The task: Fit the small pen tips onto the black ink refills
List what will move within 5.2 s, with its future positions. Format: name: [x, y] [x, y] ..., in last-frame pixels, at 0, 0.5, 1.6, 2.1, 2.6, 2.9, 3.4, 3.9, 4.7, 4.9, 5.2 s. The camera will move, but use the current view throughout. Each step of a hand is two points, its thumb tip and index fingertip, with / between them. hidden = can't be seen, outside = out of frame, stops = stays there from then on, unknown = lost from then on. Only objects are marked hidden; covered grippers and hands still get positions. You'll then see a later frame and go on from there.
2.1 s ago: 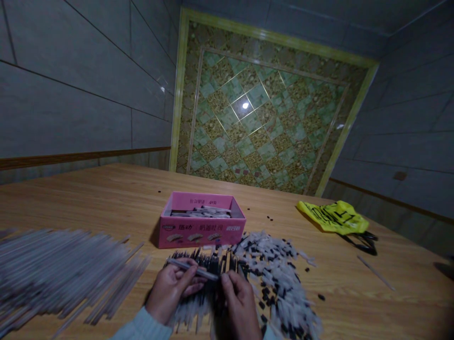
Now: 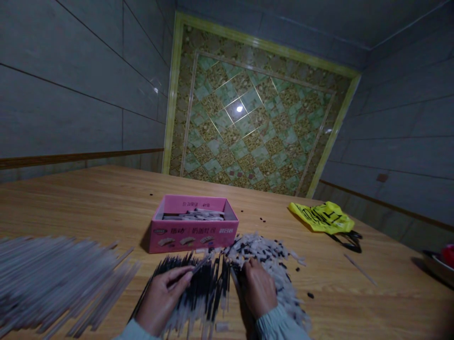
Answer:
translucent pen barrel: [192, 273] [195, 280] [199, 283] [198, 285] [199, 284] [216, 258] [223, 237] hidden hidden hidden hidden
translucent pen barrel: hidden hidden hidden hidden hidden hidden hidden [142, 262] [176, 266] stops
translucent pen cap: hidden [236, 263] [221, 275] [219, 280] [220, 276] hidden hidden hidden hidden hidden hidden
left hand: [194, 274]/[196, 270] [198, 280]/[203, 277] [197, 282]/[201, 284] [194, 286]/[201, 288] [196, 281]/[203, 279] [142, 270]/[136, 272] [131, 285]/[136, 281] [139, 269]/[144, 269] [178, 265]/[177, 262] stops
right hand: [253, 279]/[245, 275] [235, 261]/[235, 258] [221, 276]/[219, 272] [217, 281]/[220, 276] [219, 273]/[220, 274] [237, 261]/[237, 258] [240, 245]/[240, 241] [226, 240]/[224, 235] [217, 290]/[210, 294] [232, 272]/[231, 261] [232, 273]/[232, 270]

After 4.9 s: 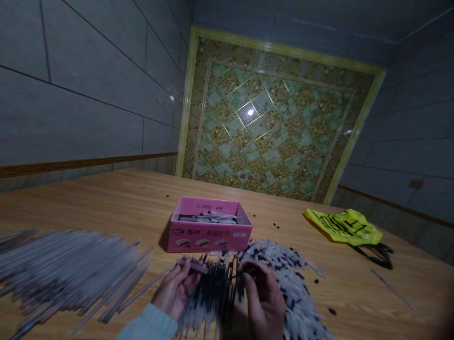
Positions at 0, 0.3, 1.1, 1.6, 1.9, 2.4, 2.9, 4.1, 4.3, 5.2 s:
translucent pen barrel: [192, 265] [191, 266] [190, 266] [195, 272] [178, 262] [183, 271] [189, 274] [196, 276] stops
black ink refill: [245, 274] [241, 274] [242, 274] [226, 278] hidden hidden hidden hidden hidden hidden
left hand: [192, 265]/[192, 261] [193, 265]/[191, 262] [191, 267]/[190, 263] [200, 272]/[193, 266] [178, 264]/[181, 253] [186, 274]/[187, 268] [193, 274]/[188, 272] [202, 271]/[191, 272] stops
right hand: [248, 277]/[247, 266] [249, 277]/[249, 274] [247, 279]/[245, 278] [232, 286]/[232, 279] [203, 313]/[207, 310] [256, 278]/[249, 275] [260, 278]/[255, 276] [226, 285]/[225, 281] [226, 284]/[226, 283] [225, 284]/[225, 285]

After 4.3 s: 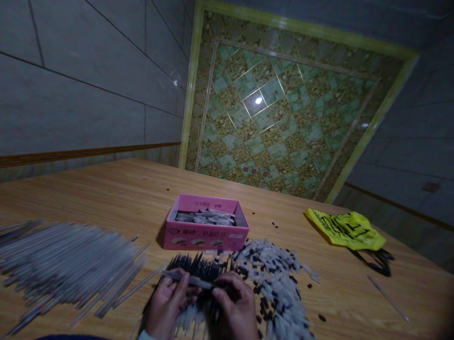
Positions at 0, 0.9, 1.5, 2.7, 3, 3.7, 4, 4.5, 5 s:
translucent pen barrel: [189, 280] [188, 280] [188, 280] [211, 293] [210, 294] [206, 298] [206, 297] [206, 296] [221, 242]
translucent pen cap: hidden hidden hidden [238, 273] [232, 278] [226, 283] [225, 283] [224, 286] hidden
left hand: [194, 275]/[183, 273] [193, 277]/[183, 274] [193, 276]/[185, 273] [211, 297]/[215, 292] [211, 298]/[216, 294] [209, 298]/[211, 298] [209, 298]/[211, 299] [204, 299]/[212, 297] [165, 274]/[169, 256]
right hand: [217, 290]/[216, 289] [216, 289]/[216, 289] [221, 282]/[218, 305] [242, 272]/[240, 272] [237, 275]/[235, 273] [228, 280]/[227, 284] [226, 281]/[226, 283] [227, 280]/[227, 287] [236, 241]/[236, 242]

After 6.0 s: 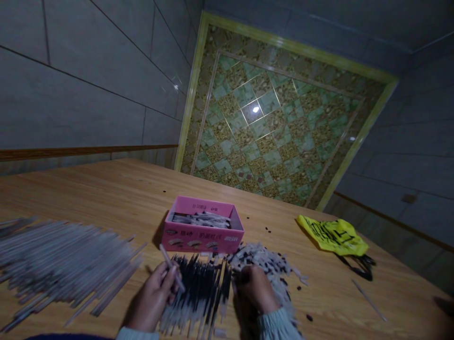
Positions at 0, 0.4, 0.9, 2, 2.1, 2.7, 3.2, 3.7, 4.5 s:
translucent pen barrel: [172, 267] [174, 272] [178, 274] [176, 273] [176, 273] [178, 275] [179, 278] [184, 281] [179, 278]
black ink refill: hidden hidden [227, 285] [225, 284] [224, 285] [226, 285] [222, 279] [210, 280] hidden
left hand: [178, 266]/[178, 267] [183, 268]/[180, 269] [185, 270]/[182, 273] [178, 275]/[178, 271] [177, 276]/[178, 271] [177, 276]/[180, 271] [181, 276]/[181, 276] [185, 281]/[184, 279] [180, 279]/[184, 274]
right hand: [242, 281]/[240, 281] [244, 292]/[240, 287] [232, 297]/[228, 293] [226, 285]/[223, 284] [225, 289]/[221, 287] [227, 289]/[225, 286] [225, 284]/[222, 284] [218, 284]/[214, 281] [250, 292]/[244, 288]

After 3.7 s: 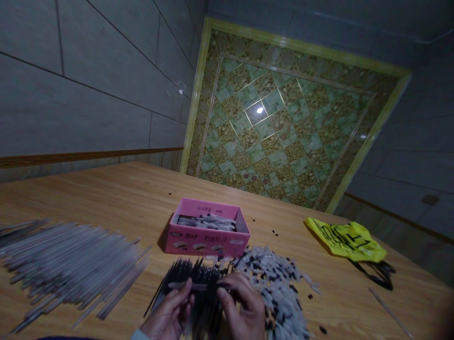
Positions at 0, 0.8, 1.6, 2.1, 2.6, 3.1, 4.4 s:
left hand: [189, 286]/[188, 284] [185, 284]/[188, 279] [194, 286]/[188, 289] [196, 285]/[190, 290] stops
right hand: [222, 290]/[219, 288] [257, 299]/[250, 294] [220, 292]/[220, 285] [214, 298]/[217, 291] [213, 298]/[215, 293] [218, 288]/[216, 307] [216, 290]/[213, 316]

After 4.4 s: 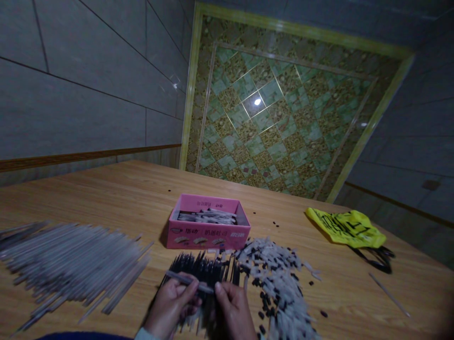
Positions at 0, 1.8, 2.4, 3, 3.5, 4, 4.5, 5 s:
translucent pen barrel: [190, 282] [201, 284] [204, 289] [209, 296] [208, 295] [205, 292] [222, 265] [225, 262]
translucent pen cap: hidden [248, 269] [235, 266] [231, 278] [228, 281] [224, 283] hidden hidden
left hand: [201, 278]/[192, 281] [206, 286]/[207, 278] [208, 291]/[211, 286] [212, 298]/[215, 297] [210, 296]/[212, 304] [202, 294]/[207, 289] [160, 265]/[148, 247] [142, 263]/[129, 249]
right hand: [218, 282]/[216, 306] [247, 267]/[245, 268] [236, 274]/[237, 263] [235, 275]/[232, 270] [231, 281]/[227, 281] [228, 278]/[226, 289] [244, 268]/[239, 269] unknown

